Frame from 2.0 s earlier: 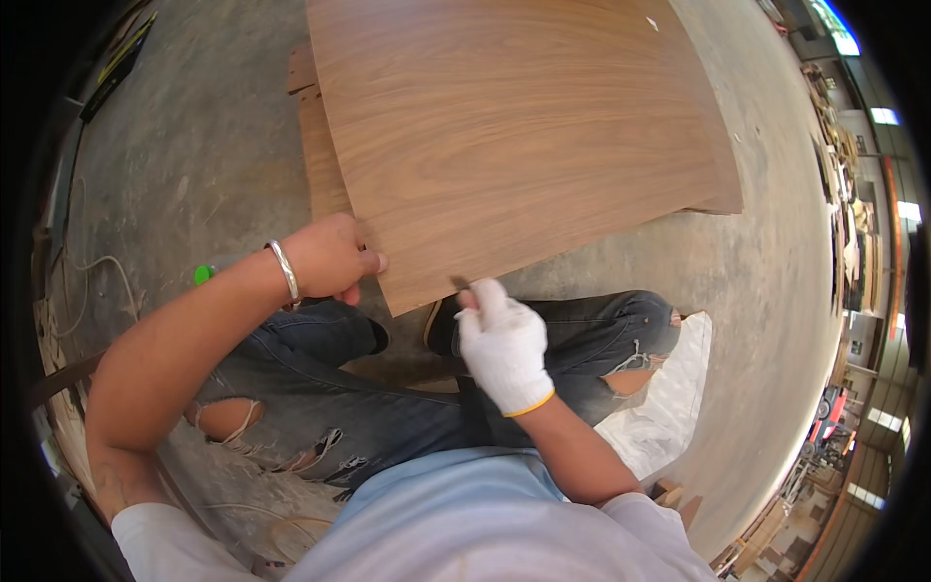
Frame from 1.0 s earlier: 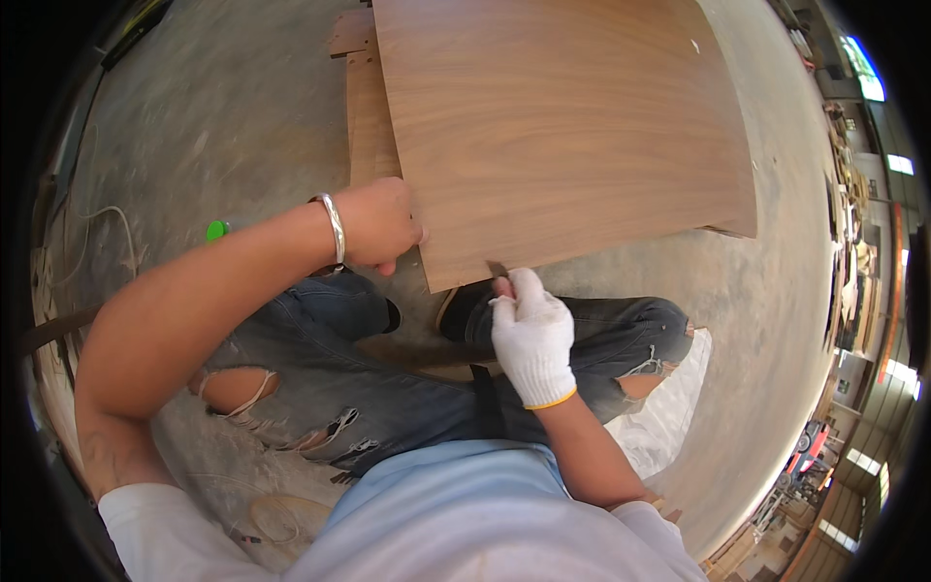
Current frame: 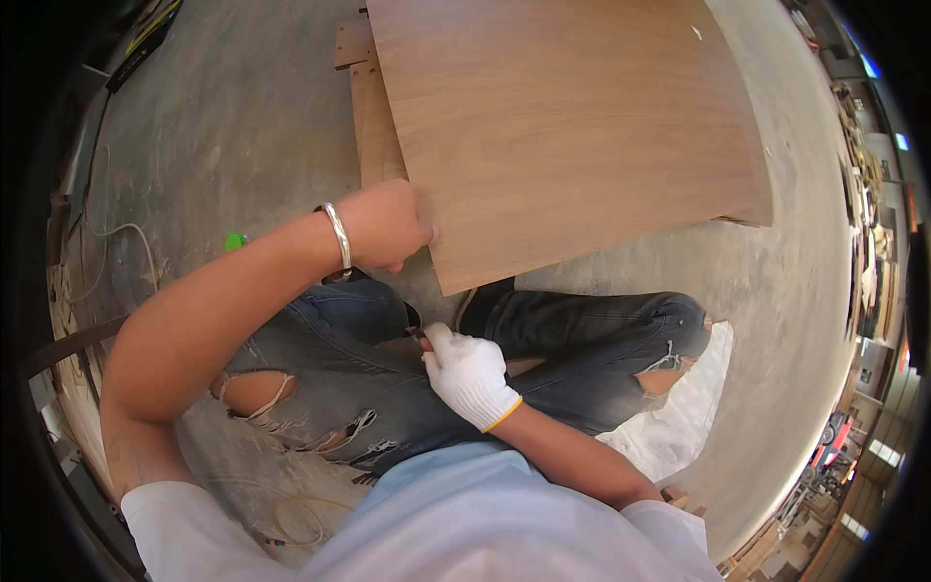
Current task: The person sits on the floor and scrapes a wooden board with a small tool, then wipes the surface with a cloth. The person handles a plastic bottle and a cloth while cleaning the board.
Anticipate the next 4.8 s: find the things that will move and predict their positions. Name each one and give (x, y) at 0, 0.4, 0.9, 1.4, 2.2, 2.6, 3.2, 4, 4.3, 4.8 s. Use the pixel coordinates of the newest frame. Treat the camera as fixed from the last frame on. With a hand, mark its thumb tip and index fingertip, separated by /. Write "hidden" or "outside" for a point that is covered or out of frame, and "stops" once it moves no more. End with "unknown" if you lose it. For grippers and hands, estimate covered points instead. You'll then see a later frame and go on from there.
large wood-grain board: (567, 99) (568, 106) (574, 109) (580, 101) (563, 104) (573, 93) (579, 83) (633, 82) (602, 79) (568, 56)
small metal scraper blade: (417, 333) (504, 310) (670, 268) (597, 263) (577, 274) (475, 298) (545, 337) (628, 371) (669, 361) (717, 239)
left hand: (433, 238)/(398, 249) (446, 291)/(465, 259) (453, 308)/(518, 268) (473, 299)/(529, 270) (440, 349)/(461, 327) (408, 156)/(449, 133) (375, 130)/(429, 83) outside (288, 57)/(276, 46) (236, 166)/(227, 170)
right hand: (429, 348)/(436, 343) (517, 327)/(506, 308) (658, 267)/(653, 268) (576, 256)/(571, 269) (554, 271)/(553, 279) (450, 301)/(454, 307) (521, 336)/(518, 341) (608, 373)/(619, 351) (655, 352)/(658, 347) (704, 229)/(701, 229)

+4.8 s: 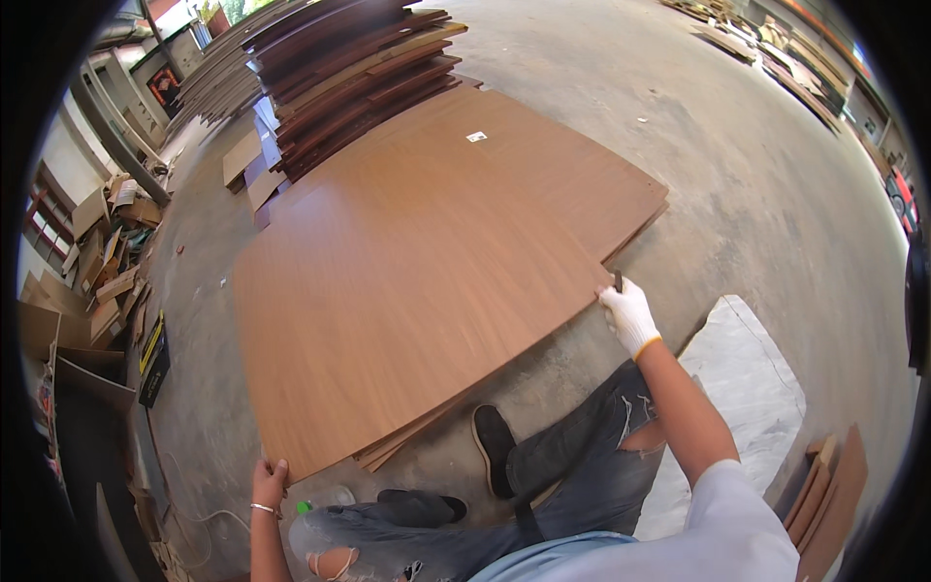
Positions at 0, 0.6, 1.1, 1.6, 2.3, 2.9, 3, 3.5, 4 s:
small metal scraper blade: (618, 281) (643, 238) (620, 222) (617, 217) (609, 231) (547, 299) (534, 309) (566, 282) (520, 332)
left hand: (282, 459)/(279, 463) (337, 476)/(310, 435) (387, 473)/(398, 437) (397, 487)/(401, 441) (399, 493)/(401, 440) (399, 486)/(404, 433) (395, 483)/(403, 432) (394, 484)/(406, 432) (395, 480)/(411, 433)
right hand: (600, 288)/(601, 288) (638, 244)/(632, 241) (626, 222)/(623, 229) (626, 218)/(625, 220) (615, 234)/(618, 234) (558, 304)/(563, 301) (547, 316)/(552, 313) (569, 286)/(571, 287) (523, 338)/(527, 340)

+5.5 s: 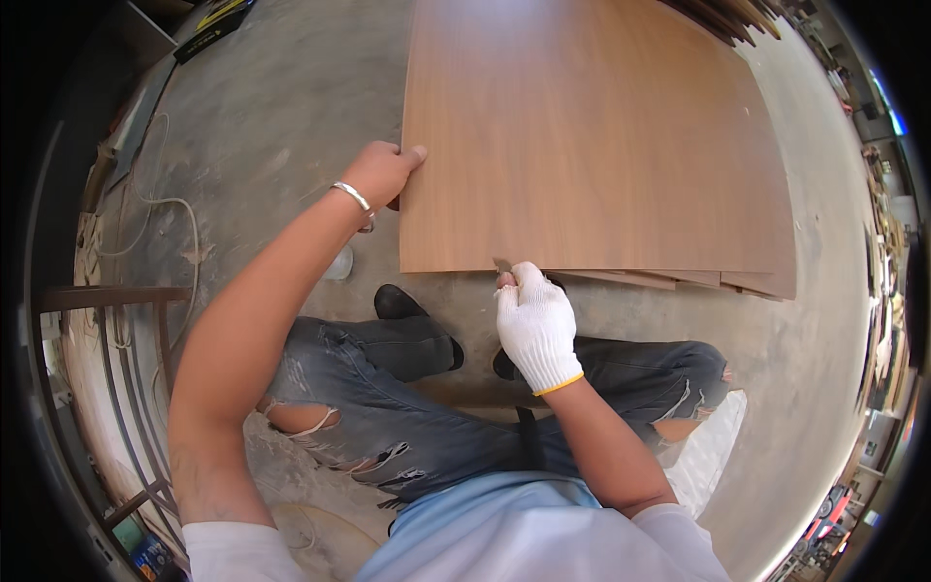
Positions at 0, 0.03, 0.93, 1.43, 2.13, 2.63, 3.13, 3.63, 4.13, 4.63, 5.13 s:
large wood-grain board: (567, 116) (566, 116) (601, 179) (602, 181) (602, 179) (601, 179) (601, 181) (593, 195) stops
small metal scraper blade: (503, 266) (499, 265) (557, 323) (573, 321) (600, 314) (506, 335) (503, 360) (503, 366) (516, 370) (573, 340) (562, 336)
left hand: (421, 150)/(416, 173) (422, 150)/(416, 175) (478, 216)/(458, 238) (478, 215)/(458, 239) (476, 215)/(457, 238) (482, 216)/(460, 243) (475, 232)/(452, 238) (452, 368)/(509, 322) (445, 392)/(476, 353) (445, 378)/(466, 349) (452, 350)/(464, 319)
right hand: (503, 279)/(513, 285) (501, 279)/(511, 285) (559, 339)/(561, 340) (569, 337)/(575, 335) (603, 328)/(608, 324) (508, 351)/(519, 351) (506, 373)/(509, 358) (505, 374)/(501, 371) (508, 376)/(509, 367) (570, 346)/(554, 360) (553, 348)/(548, 363)

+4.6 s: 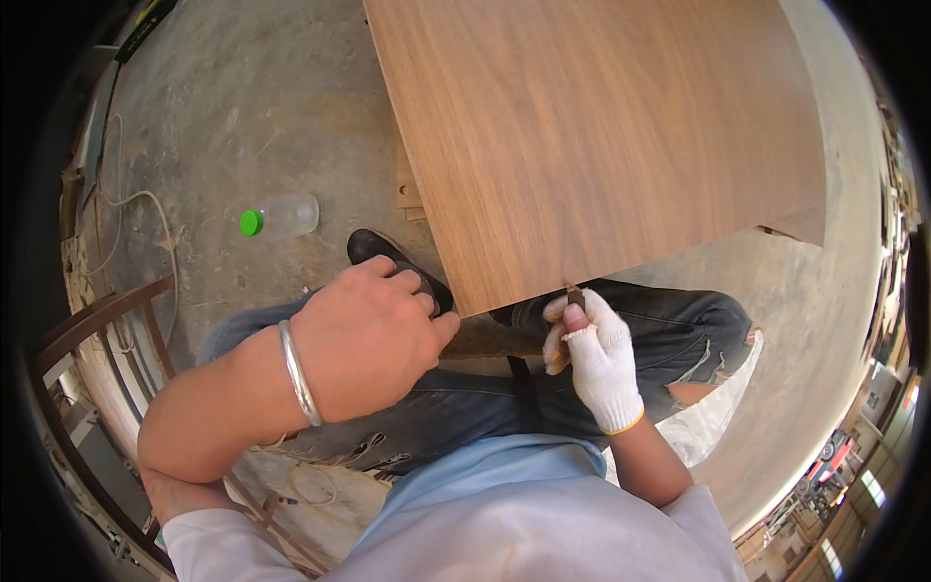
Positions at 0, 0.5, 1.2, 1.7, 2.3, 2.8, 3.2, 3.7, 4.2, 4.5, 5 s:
large wood-grain board: (589, 113) (589, 113) (596, 117) (597, 118) (594, 114) (592, 113) (597, 71) (597, 71) (597, 71) (614, 39) (658, 48)
small metal scraper blade: (575, 295) (561, 291) (557, 286) (536, 295) (503, 299) (494, 302) (475, 330) (488, 316) (486, 315) (490, 327) (475, 289)
left hand: (415, 360)/(437, 321) (417, 329)/(429, 287) (412, 312)/(442, 237) (414, 313)/(439, 234) (418, 313)/(441, 234) (417, 313)/(441, 235) (421, 316)/(456, 243) (444, 339)/(497, 271) (366, 175)/(391, 98) (373, 53)/(375, 71) (379, 43)/(379, 68)
right hand: (570, 306)/(551, 319) (550, 307)/(544, 324) (545, 310)/(540, 317) (526, 318)/(528, 320) (501, 321)/(505, 326) (483, 327)/(491, 328) (477, 347)/(476, 341) (495, 330)/(472, 313) (487, 329)/(475, 326) (468, 342)/(463, 299) (443, 285)/(445, 275)

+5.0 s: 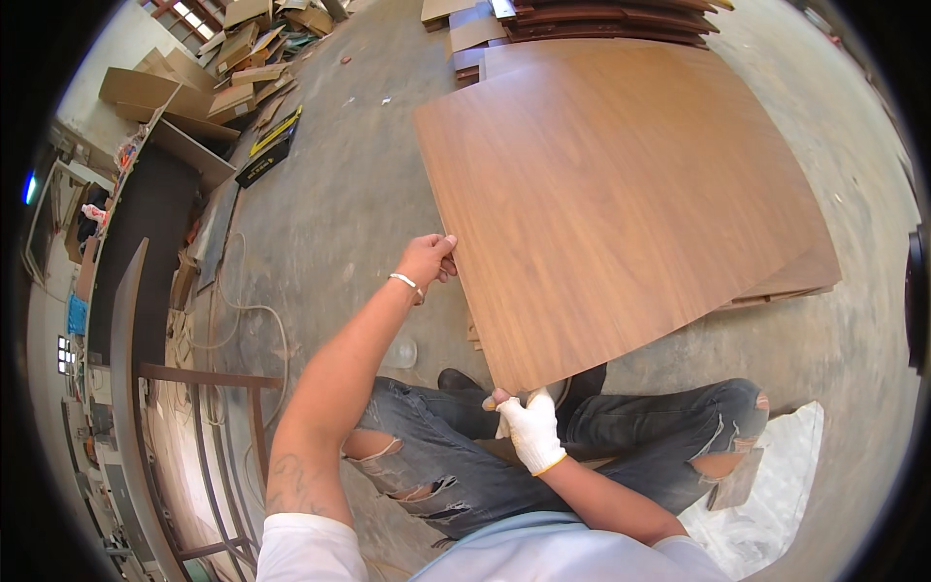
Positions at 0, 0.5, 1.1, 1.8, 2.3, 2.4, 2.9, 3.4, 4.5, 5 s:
large wood-grain board: (604, 207) (593, 251) (603, 205) (651, 227) (658, 229) (658, 231) (651, 232) (650, 236) (650, 226) (651, 229)
small metal scraper blade: (522, 397) (651, 465) (747, 391) (773, 381) (794, 382) (793, 380) (786, 373) (766, 372) (721, 362) (684, 361)
left hand: (455, 234)/(456, 251) (504, 348)/(501, 365) (413, 226)/(400, 207) (419, 273)/(410, 282) (429, 294)/(420, 298) (430, 292)/(423, 297) (423, 294)/(417, 296) (425, 295)/(417, 296) (429, 296)/(422, 293) (433, 294)/(423, 292)
right hand: (499, 392)/(502, 389) (626, 468)/(634, 443) (736, 373)/(737, 363) (760, 369)/(762, 358) (796, 378)/(788, 373) (794, 378)/(786, 377) (786, 382)/(781, 379) (765, 376)/(760, 381) (720, 368)/(719, 369) (684, 368)/(684, 374)

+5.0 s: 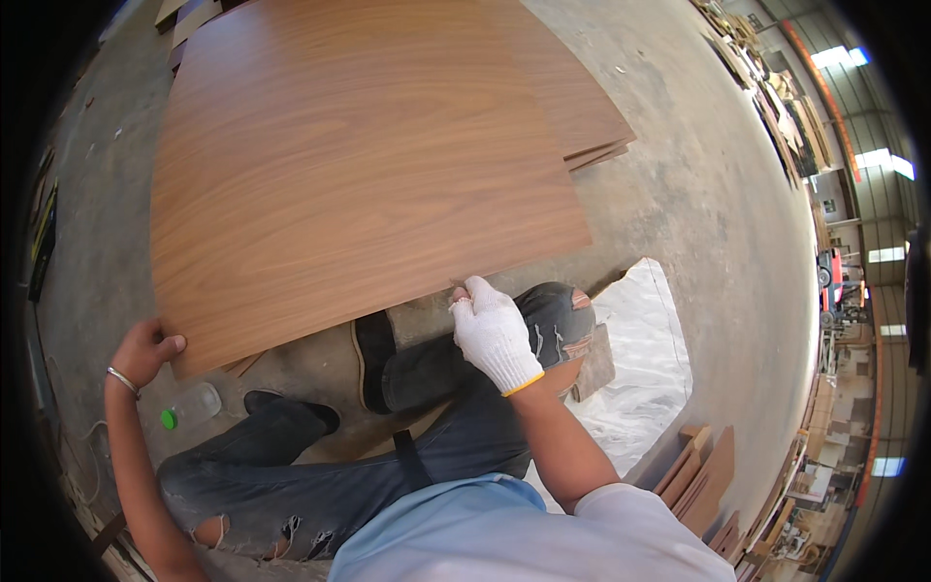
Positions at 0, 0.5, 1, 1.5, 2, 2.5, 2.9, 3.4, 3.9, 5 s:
large wood-grain board: (356, 160) (349, 164) (348, 170) (346, 166) (350, 168) (369, 174) (369, 172) (363, 173) (360, 170) (350, 180)
small metal scraper blade: (458, 285) (455, 287) (456, 284) (410, 297) (481, 277) (540, 242) (547, 210) (543, 218) (530, 233) (455, 277)
left hand: (182, 340)/(176, 340) (183, 340)/(174, 341) (183, 341)/(173, 342) (186, 338)/(173, 341) (202, 341)/(198, 349) (244, 368)/(238, 377) (276, 364)/(268, 383) stops
right hand: (460, 294)/(466, 298) (457, 295)/(462, 299) (454, 293)/(464, 300) (405, 306)/(422, 312) (473, 283)/(465, 295) (536, 243)/(529, 256) (553, 217)/(545, 228) (543, 230)/(543, 233) (538, 238)/(540, 234) (458, 291)/(469, 288)

